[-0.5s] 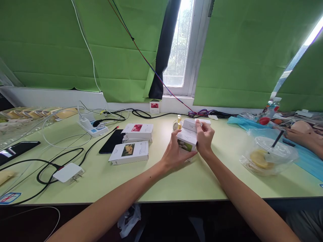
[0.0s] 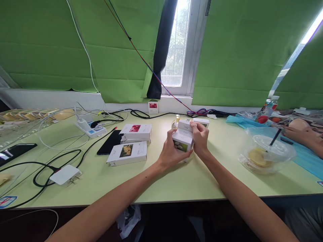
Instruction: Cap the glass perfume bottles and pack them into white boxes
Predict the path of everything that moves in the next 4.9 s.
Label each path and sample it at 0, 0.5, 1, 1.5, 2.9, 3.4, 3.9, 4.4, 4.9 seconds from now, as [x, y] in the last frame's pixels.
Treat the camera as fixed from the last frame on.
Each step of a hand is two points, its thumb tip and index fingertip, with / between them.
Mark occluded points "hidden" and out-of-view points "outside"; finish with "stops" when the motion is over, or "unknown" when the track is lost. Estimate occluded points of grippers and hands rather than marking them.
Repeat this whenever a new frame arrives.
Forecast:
chunky white box with green flower picture: [182, 141] [183, 143] [183, 143] [182, 143] [194, 147] stops
flat white box with green flower picture: [187, 128] [188, 126] [199, 124] [198, 124] [193, 115] [178, 119] [165, 133] [175, 139] [174, 140]
left hand: [192, 152]/[178, 131] [192, 152]/[178, 133] [193, 152]/[177, 132] [192, 152]/[177, 133] [190, 162]/[191, 138] [191, 154]/[185, 150] [179, 144]/[179, 149] [183, 146]/[182, 152] [184, 149]/[182, 157]
right hand: [191, 121]/[189, 128] [191, 120]/[190, 125] [216, 115]/[210, 120] [214, 115]/[207, 120] [211, 98]/[207, 111] [184, 101]/[183, 109] [163, 119]/[163, 123] [183, 115]/[183, 116] [198, 128]/[195, 122]

